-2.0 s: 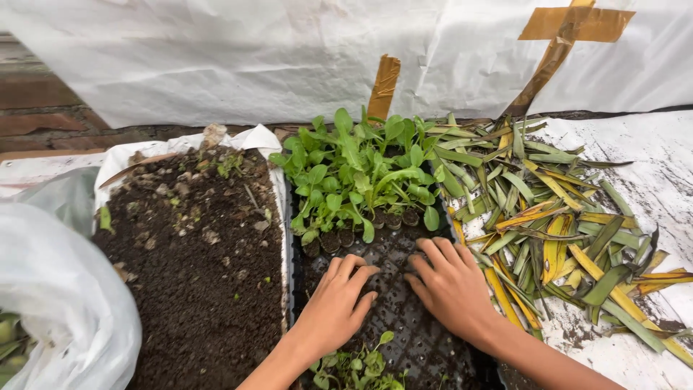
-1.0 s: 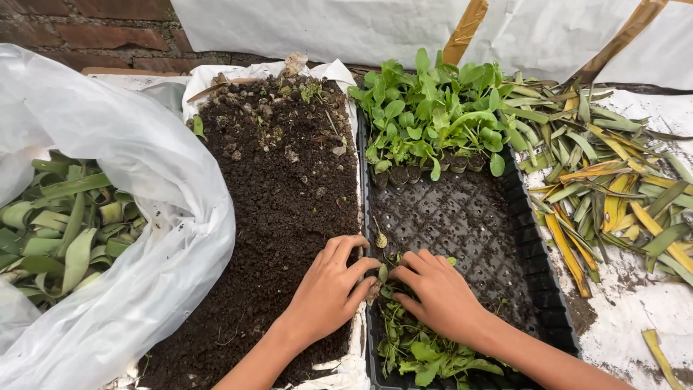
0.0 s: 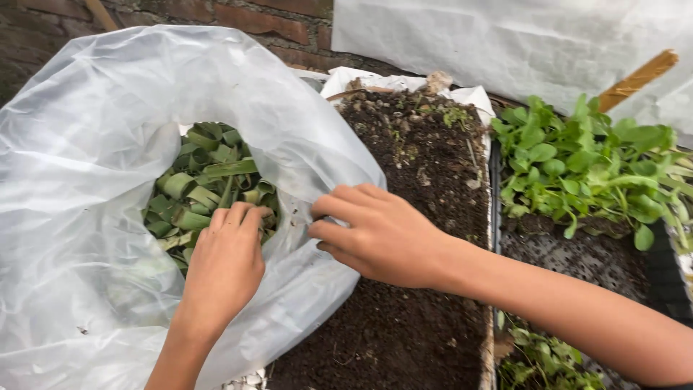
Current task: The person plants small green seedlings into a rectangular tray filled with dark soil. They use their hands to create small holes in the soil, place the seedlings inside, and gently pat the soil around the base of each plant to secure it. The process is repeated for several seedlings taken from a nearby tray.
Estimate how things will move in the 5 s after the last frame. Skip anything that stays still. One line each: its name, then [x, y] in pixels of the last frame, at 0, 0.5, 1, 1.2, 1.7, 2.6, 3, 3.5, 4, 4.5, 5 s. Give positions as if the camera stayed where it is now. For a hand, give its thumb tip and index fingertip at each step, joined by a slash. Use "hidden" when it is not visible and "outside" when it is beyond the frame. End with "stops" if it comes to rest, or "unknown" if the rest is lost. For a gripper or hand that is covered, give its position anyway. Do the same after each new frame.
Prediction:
small rolled leaf ring pot: hidden hidden hidden hidden [290, 227] [424, 289] [434, 286] [435, 286] [435, 286] [435, 283] [441, 284]
left hand: [248, 238]/[266, 215] [224, 250]/[246, 226] [226, 225]/[220, 171] [226, 225]/[227, 176] [271, 242]/[281, 224] [410, 290]/[410, 289] [423, 299]/[422, 290] [423, 288]/[420, 291] [422, 283]/[421, 286] [434, 281]/[430, 259] [425, 274]/[429, 258]
right hand: [324, 243]/[318, 233] [274, 233]/[266, 220] [266, 209]/[259, 191] [260, 216]/[261, 190] [292, 237]/[292, 215] [449, 294]/[431, 290] [452, 286]/[441, 283] [446, 293]/[438, 283] [448, 290]/[443, 283] [447, 283]/[443, 267] [445, 278]/[442, 268]

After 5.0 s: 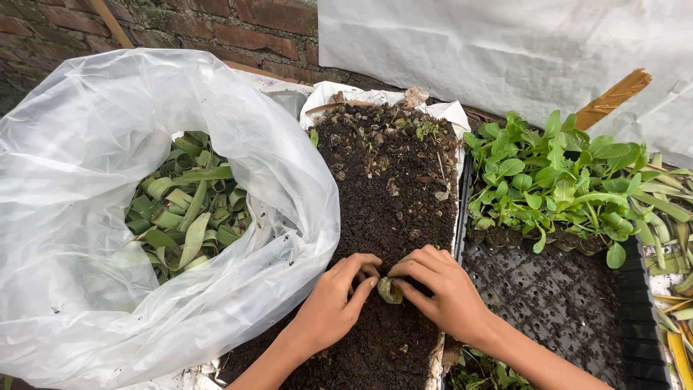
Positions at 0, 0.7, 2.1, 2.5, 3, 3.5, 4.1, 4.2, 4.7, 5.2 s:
small rolled leaf ring pot: [390, 290] [391, 282] [395, 287] [396, 290] [397, 289] [394, 284] [404, 287] [408, 289] [401, 290] [398, 279]
left hand: [374, 280]/[382, 265] [391, 288]/[384, 291] [400, 303]/[395, 293] [399, 302]/[394, 295] [383, 296]/[389, 295] [376, 299]/[392, 295] [403, 292]/[402, 288] [404, 296]/[404, 291] [395, 290]/[397, 292] [395, 288]/[397, 289]
right hand: [394, 285]/[392, 275] [407, 291]/[409, 282] [405, 290]/[399, 290] [406, 288]/[404, 292] [415, 293]/[400, 291] [411, 291]/[405, 286] [410, 295]/[399, 277] [411, 299]/[401, 281] [414, 301]/[407, 279] [408, 289]/[405, 287]

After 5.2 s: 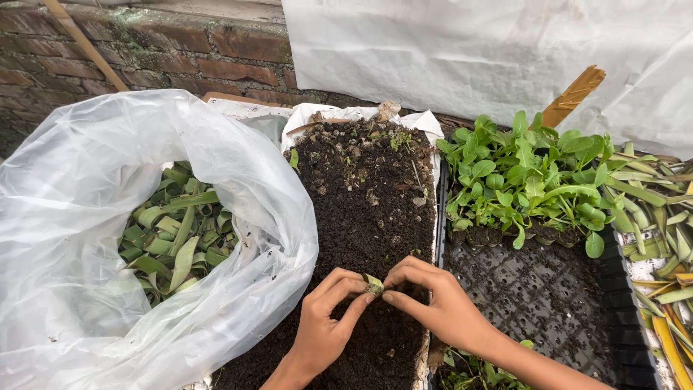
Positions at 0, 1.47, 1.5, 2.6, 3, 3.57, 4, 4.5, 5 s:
small green seedling: hidden hidden hidden hidden hidden hidden [468, 354] [490, 321] [496, 311]
left hand: [370, 294]/[372, 295] [360, 299]/[367, 306] [360, 299]/[367, 306] [349, 306]/[370, 289] [369, 311]/[384, 295] [446, 351]/[460, 341] [458, 345]/[459, 338] [482, 350]/[481, 335] [506, 357]/[511, 336]
right hand: [385, 294]/[383, 293] [384, 299]/[383, 294] [384, 300]/[383, 294] [382, 305]/[374, 286] [395, 308]/[389, 288] [456, 361]/[468, 345] [464, 351]/[469, 344] [495, 327]/[489, 324] [508, 317]/[501, 309]

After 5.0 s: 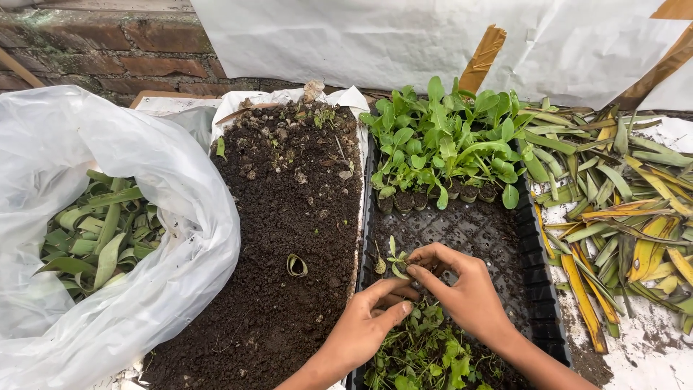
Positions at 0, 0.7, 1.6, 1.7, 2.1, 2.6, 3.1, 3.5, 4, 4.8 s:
small green seedling: [397, 263] [388, 259] [378, 261] [374, 262] [355, 270] [276, 252] [276, 247] [270, 246] [283, 252] [278, 247]
left hand: [411, 304]/[420, 286] [401, 292]/[409, 269] [385, 277]/[391, 271] [380, 275]/[388, 270] [362, 282]/[361, 281] [286, 261]/[287, 264] [285, 257]/[290, 252] [279, 256]/[282, 254] [289, 263]/[286, 266] [284, 257]/[289, 252]
right hand: [411, 268]/[408, 263] [409, 277]/[403, 263] [391, 286]/[391, 279] [387, 289]/[387, 282] [369, 293]/[368, 286] [340, 271]/[336, 255] [311, 259]/[301, 232] [301, 263]/[284, 232] [301, 262]/[288, 243] [312, 262]/[304, 253]

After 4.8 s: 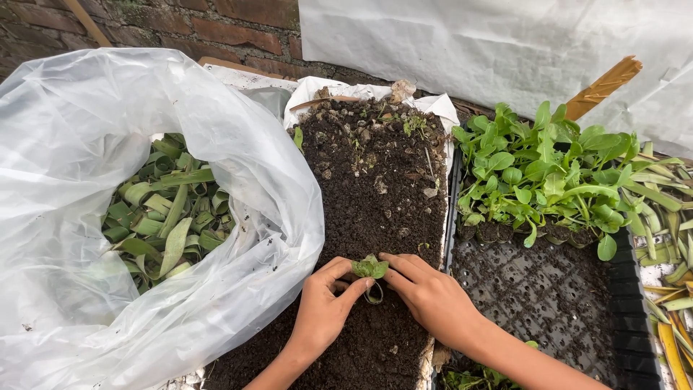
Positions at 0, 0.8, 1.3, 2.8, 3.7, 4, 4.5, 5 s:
right hand: [393, 287]/[385, 275] [395, 290]/[385, 277] [393, 296]/[377, 277] [383, 323]/[374, 289] [391, 314]/[388, 285] [380, 310]/[377, 269] [412, 293]/[386, 272] [390, 298]/[371, 278]

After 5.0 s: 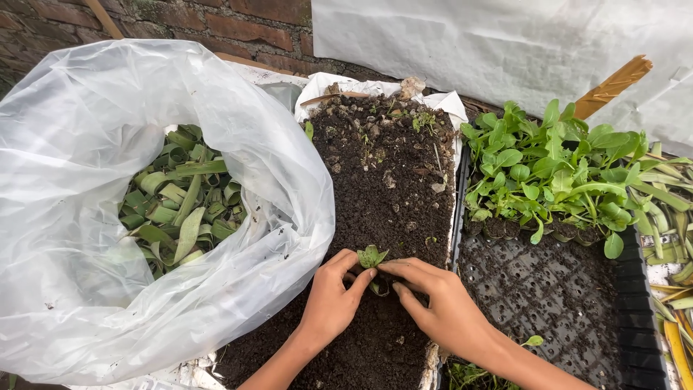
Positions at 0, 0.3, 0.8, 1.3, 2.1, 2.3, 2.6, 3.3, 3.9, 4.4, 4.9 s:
right hand: [397, 288]/[378, 268] [402, 297]/[384, 269] [386, 315]/[375, 279] [383, 316]/[378, 279] [398, 301]/[393, 264] [392, 301]/[386, 268] [413, 297]/[389, 273] [396, 291]/[387, 277] [394, 286]/[389, 272] [391, 297]/[382, 274] [400, 325]/[384, 288]

